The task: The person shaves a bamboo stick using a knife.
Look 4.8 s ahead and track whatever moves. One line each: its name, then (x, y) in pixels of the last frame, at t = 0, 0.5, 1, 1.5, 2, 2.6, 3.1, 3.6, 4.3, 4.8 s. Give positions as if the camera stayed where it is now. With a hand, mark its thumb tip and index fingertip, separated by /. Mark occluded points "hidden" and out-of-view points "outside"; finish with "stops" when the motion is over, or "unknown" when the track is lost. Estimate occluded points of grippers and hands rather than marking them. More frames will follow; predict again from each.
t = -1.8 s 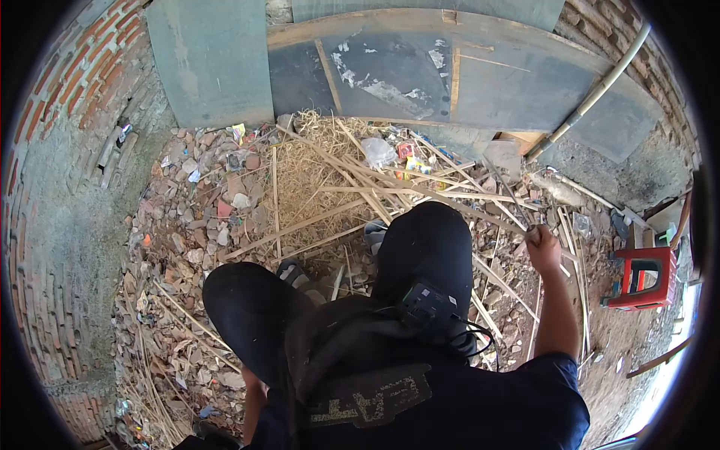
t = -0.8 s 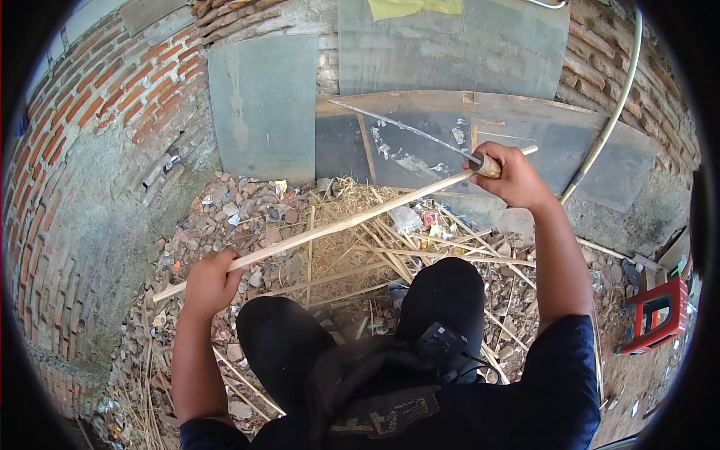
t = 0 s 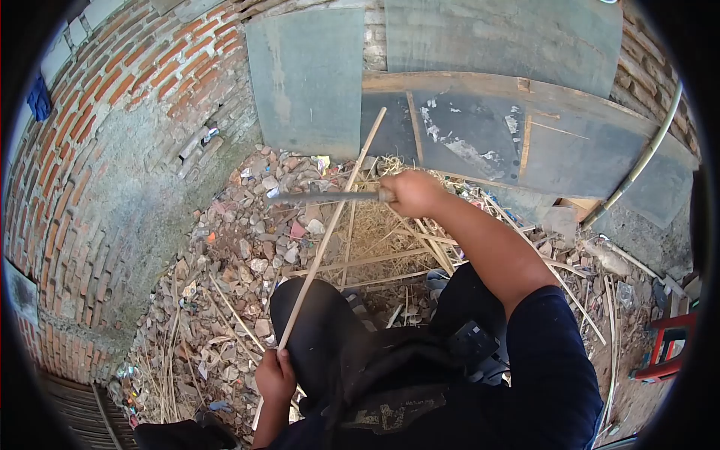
long knife with wooden handle: (335, 197) (377, 139) (352, 166) (342, 184) (323, 233) (325, 236) (340, 192) (358, 184) (365, 168) (344, 190)
long pale bamboo stick: (327, 234) (335, 240) (327, 241) (324, 248) (325, 253) (329, 251) (329, 257) (331, 256) (331, 259) (322, 262)
right hand: (393, 203)/(389, 193) (418, 176)/(416, 170) (401, 195)/(399, 188) (394, 204)/(397, 196) (385, 221)/(382, 213) (383, 229)/(378, 221) (390, 213)/(390, 210) (396, 206)/(394, 201) (406, 195)/(409, 191) (395, 212)/(393, 205)

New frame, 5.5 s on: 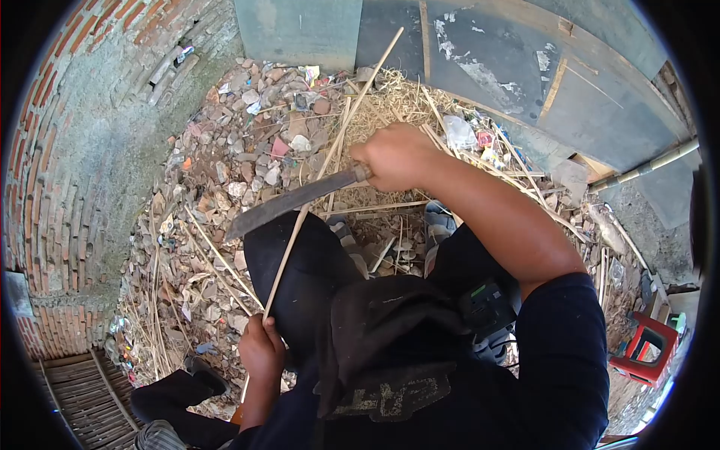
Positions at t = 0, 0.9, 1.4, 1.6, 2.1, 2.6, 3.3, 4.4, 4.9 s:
long knife with wooden handle: (299, 197) (301, 156) (319, 129) (310, 149) (311, 159) (301, 175) (345, 99) (346, 86) (385, 50)
long pale bamboo stick: (317, 180) (313, 182) (311, 184) (316, 182) (320, 189) (312, 175) (311, 181) (309, 178) (301, 198)
left hand: (268, 317)/(264, 320) (266, 315)/(262, 318) (267, 311)/(261, 313) (266, 315)/(261, 319) (264, 314)/(258, 316) (263, 313)/(262, 317) (257, 312)/(254, 319) (250, 326)/(249, 326) (242, 336)/(238, 332)
right hand: (376, 173)/(375, 163) (381, 158)/(380, 152) (393, 141)/(394, 134) (389, 153)/(388, 145) (394, 155)/(389, 149) (383, 159)/(382, 154) (418, 117)/(416, 115) (425, 110)/(420, 105) (444, 89)/(441, 83)

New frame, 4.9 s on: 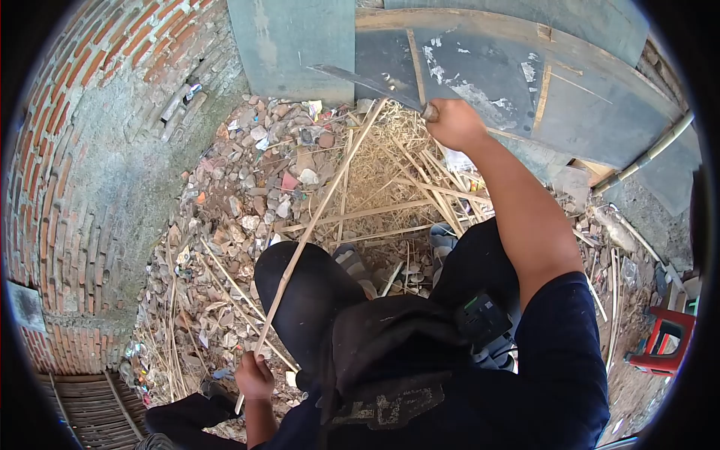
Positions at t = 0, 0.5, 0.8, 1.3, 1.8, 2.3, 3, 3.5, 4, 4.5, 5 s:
long knife with wooden handle: (374, 85) (347, 117) (315, 209) (309, 217) (314, 201) (326, 157) (309, 197) (308, 223) (315, 222) (323, 207) (333, 195)
long pale bamboo stick: (309, 228) (311, 214) (318, 214) (315, 220) (322, 223) (320, 228) (318, 217) (326, 220) (329, 217) stops
left hand: (257, 356)/(253, 353) (260, 348)/(261, 353) (261, 343)/(260, 353) (260, 346)/(260, 359) (269, 343)/(268, 356) (269, 344)/(267, 351) (273, 342)/(271, 349) (273, 340)/(270, 347) (275, 337)/(271, 343) (272, 339)/(270, 344) (268, 339)/(266, 344)
right hand: (430, 117)/(428, 111) (408, 151)/(404, 146) (390, 185)/(387, 184) (380, 191)/(377, 189) (386, 193)/(381, 188) (392, 174)/(391, 170) (381, 192)/(379, 186) (381, 193)/(378, 190) (385, 189)/(383, 187) (396, 171)/(393, 170) (406, 166)/(399, 158)

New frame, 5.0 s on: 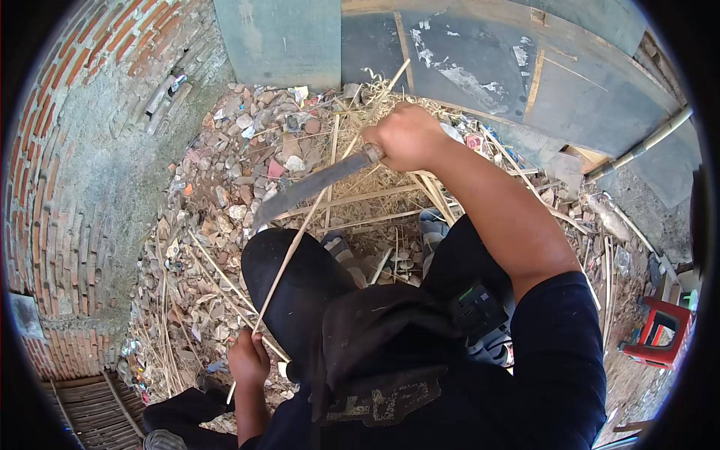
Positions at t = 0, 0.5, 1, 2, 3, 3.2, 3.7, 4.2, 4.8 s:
long knife with wooden handle: (315, 182) (325, 162) (340, 136) (458, 40) (296, 158) (310, 126) (328, 110) (307, 107) (283, 159)
long pale bamboo stick: (316, 204) (319, 199) (317, 195) (300, 195) (310, 192) (307, 199) (306, 195) (299, 201) (295, 201)
left hand: (255, 332)/(253, 337) (253, 331)/(252, 338) (252, 330)/(252, 336) (253, 341)/(256, 351) (262, 323)/(260, 331) (264, 323)/(262, 332) (263, 325)/(262, 338) (260, 331)/(259, 342) (260, 335)/(261, 345)
right hand: (391, 150)/(384, 142) (398, 132)/(393, 128) (409, 121)/(407, 116) (463, 93)/(467, 88) (370, 162)/(366, 156) (376, 146)/(375, 145) (378, 143)/(378, 139) (371, 141)/(366, 138) (358, 163)/(357, 160)

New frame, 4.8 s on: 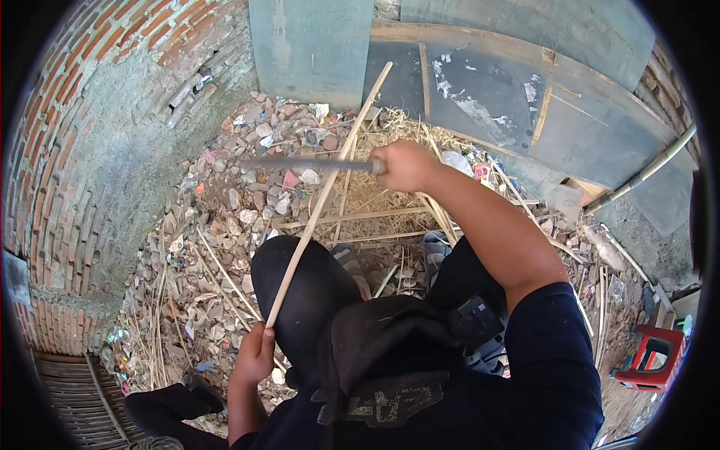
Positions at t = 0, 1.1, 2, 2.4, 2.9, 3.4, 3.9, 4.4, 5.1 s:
long knife with wooden handle: (315, 164) (324, 171) (336, 143) (343, 136) (340, 156) (344, 169) (349, 154) (343, 150) (376, 102)
long pale bamboo stick: (319, 205) (315, 192) (324, 209) (327, 210) (336, 211) (341, 211) (344, 200) (341, 202) (338, 206)
left hand: (271, 329)/(268, 340) (278, 325)/(275, 335) (280, 327)/(276, 336) (282, 326)/(276, 336) stops
right hand: (383, 176)/(382, 173) (396, 170)/(392, 160) (392, 169)/(392, 165) (401, 165)/(398, 161) (406, 170)/(407, 163) (411, 159)/(409, 157) (419, 155)/(418, 146) (411, 162)/(410, 154) (423, 141)/(421, 135)

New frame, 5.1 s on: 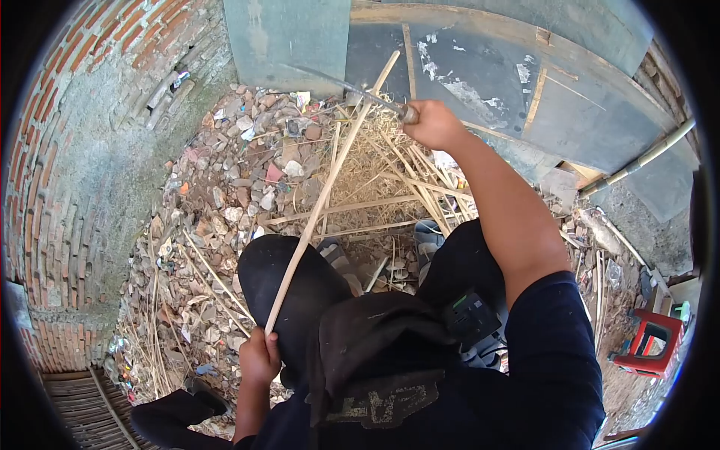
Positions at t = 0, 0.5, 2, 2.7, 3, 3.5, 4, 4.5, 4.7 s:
long knife with wooden handle: (354, 89) (338, 111) (360, 106) (392, 62) (342, 120) (382, 78) (379, 86) (363, 110) (324, 174)
long pale bamboo stick: (319, 204) (317, 205) (322, 209) (325, 211) (319, 210) (325, 216) (323, 216) (313, 216) (317, 218)
left hand: (274, 332)/(266, 341) (265, 340)/(260, 351) (258, 348)/(254, 356) (260, 349)/(254, 355) (262, 348)/(257, 348) (260, 345)/(250, 347) (260, 346)/(251, 350) stops
right hand: (408, 130)/(406, 123) (408, 130)/(404, 125) (431, 123)/(425, 113) (430, 113)/(434, 105) (419, 132)/(417, 129) (433, 119)/(430, 115) (422, 127)/(422, 124) (406, 140)/(405, 137) (393, 164)/(387, 158)

